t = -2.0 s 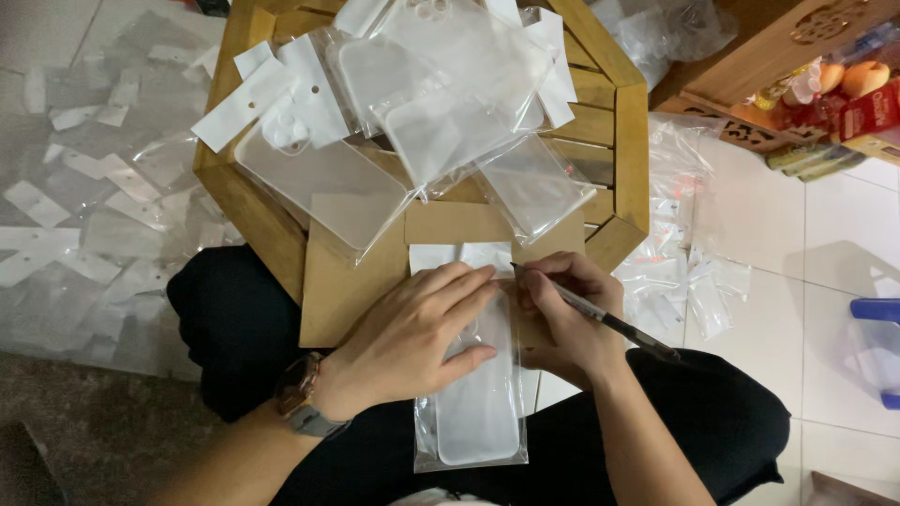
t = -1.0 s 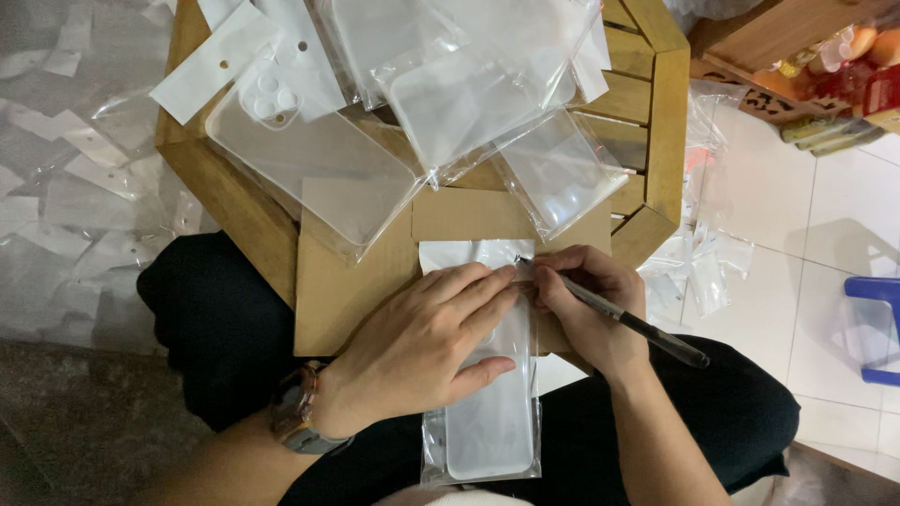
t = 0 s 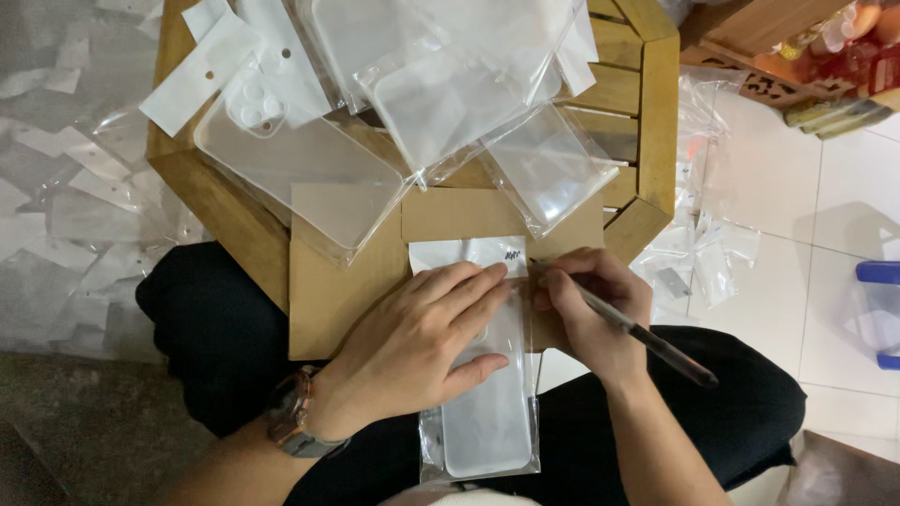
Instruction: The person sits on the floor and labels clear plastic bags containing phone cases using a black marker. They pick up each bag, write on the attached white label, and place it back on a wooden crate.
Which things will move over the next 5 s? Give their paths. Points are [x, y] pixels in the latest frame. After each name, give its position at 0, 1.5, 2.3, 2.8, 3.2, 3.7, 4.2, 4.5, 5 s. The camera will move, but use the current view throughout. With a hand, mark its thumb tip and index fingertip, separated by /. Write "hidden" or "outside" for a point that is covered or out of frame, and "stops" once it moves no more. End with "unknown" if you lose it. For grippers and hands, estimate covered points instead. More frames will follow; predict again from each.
black marker: [624, 323] [677, 343] [609, 306] [617, 313] [616, 311] [644, 328] [827, 445] [769, 409] [648, 321]
bagged clear phone case with white label: [485, 31] [461, 333] [473, 362] [474, 362] [475, 360] [478, 362] [770, 282] hidden hidden
bagged clear phone case with white label: [474, 98] [474, 98] [474, 98] [474, 98] [474, 98] [474, 98] [474, 98] [528, 58] [456, 336]
left hand: [504, 364]/[506, 286] [477, 306]/[522, 267] [475, 335]/[491, 286] [475, 335]/[491, 285] [478, 333]/[488, 285] [475, 331]/[490, 284] [642, 196]/[711, 82] [522, 125]/outside [485, 328]/[450, 276]
right hand: [565, 272]/[561, 269] [620, 279]/[616, 277] [538, 271]/[535, 264] [547, 272]/[543, 265] [543, 273]/[539, 266] [592, 271]/[589, 268] [845, 386]/[823, 375] [759, 331]/[748, 327] [581, 273]/[576, 268]

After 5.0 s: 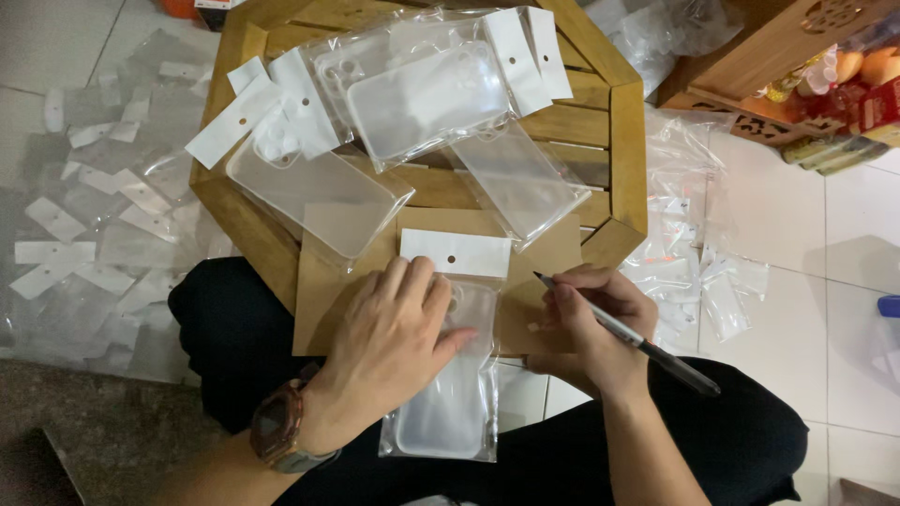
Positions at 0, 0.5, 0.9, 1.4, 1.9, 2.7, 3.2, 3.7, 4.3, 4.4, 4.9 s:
black marker: [627, 335] [587, 320] [591, 323] [593, 326] [595, 329] [778, 427] [672, 424] [605, 328] [590, 322] [589, 320] [596, 324]
bagged clear phone case with white label: [446, 346] [461, 369] [459, 369] [459, 369] [460, 370] [712, 289] hidden hidden hidden hidden hidden
bagged clear phone case with white label: [442, 96] [442, 96] [442, 96] [442, 96] [442, 96] [442, 96] [524, 23] [441, 351] [455, 367] stops
left hand: [473, 339]/[442, 292] [486, 351]/[483, 301] [487, 353]/[484, 302] [486, 352]/[485, 301] [484, 353]/[484, 302] [711, 258]/[728, 143] [489, 118]/outside [462, 327]/[452, 292] [476, 350]/[478, 301] stops
right hand: [563, 290]/[559, 287] [520, 295]/[515, 286] [526, 295]/[521, 288] [526, 295]/[523, 289] [525, 293]/[523, 288] [802, 431]/[782, 421] [651, 360]/[651, 349] [541, 288]/[537, 283] [520, 291]/[518, 283] [523, 293]/[520, 284] [531, 291]/[528, 285]

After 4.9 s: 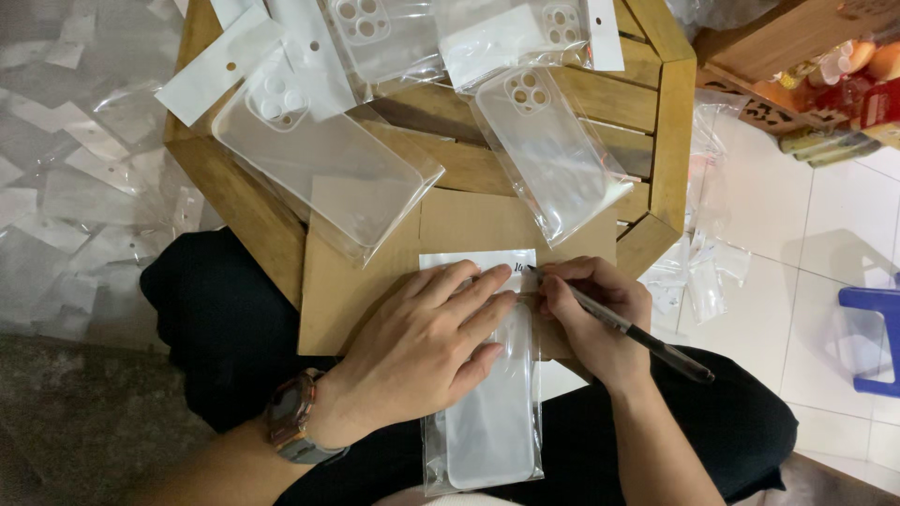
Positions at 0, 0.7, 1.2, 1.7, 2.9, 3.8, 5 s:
black marker: [620, 323] [619, 327] [806, 453] [768, 454] [618, 304] [625, 314] [806, 437]
bagged clear phone case with white label: [481, 371] [480, 370] [629, 332] hidden hidden hidden hidden
bagged clear phone case with white label: [539, 134] [539, 134] [539, 134] [577, 150] [493, 357] [492, 359] [739, 300]
left hand: [498, 353]/[506, 299] [496, 352]/[502, 301] [623, 330]/[657, 245] [550, 157]/[570, 155] [517, 338]/[509, 291] [518, 340]/[510, 292] [629, 71]/[653, 27]
right hand: [551, 283]/[548, 275] [551, 282]/[547, 277] [802, 395]/[786, 394] [781, 390]/[765, 387] [546, 273]/[544, 265] [554, 274]/[551, 267] [804, 368]/[783, 368]

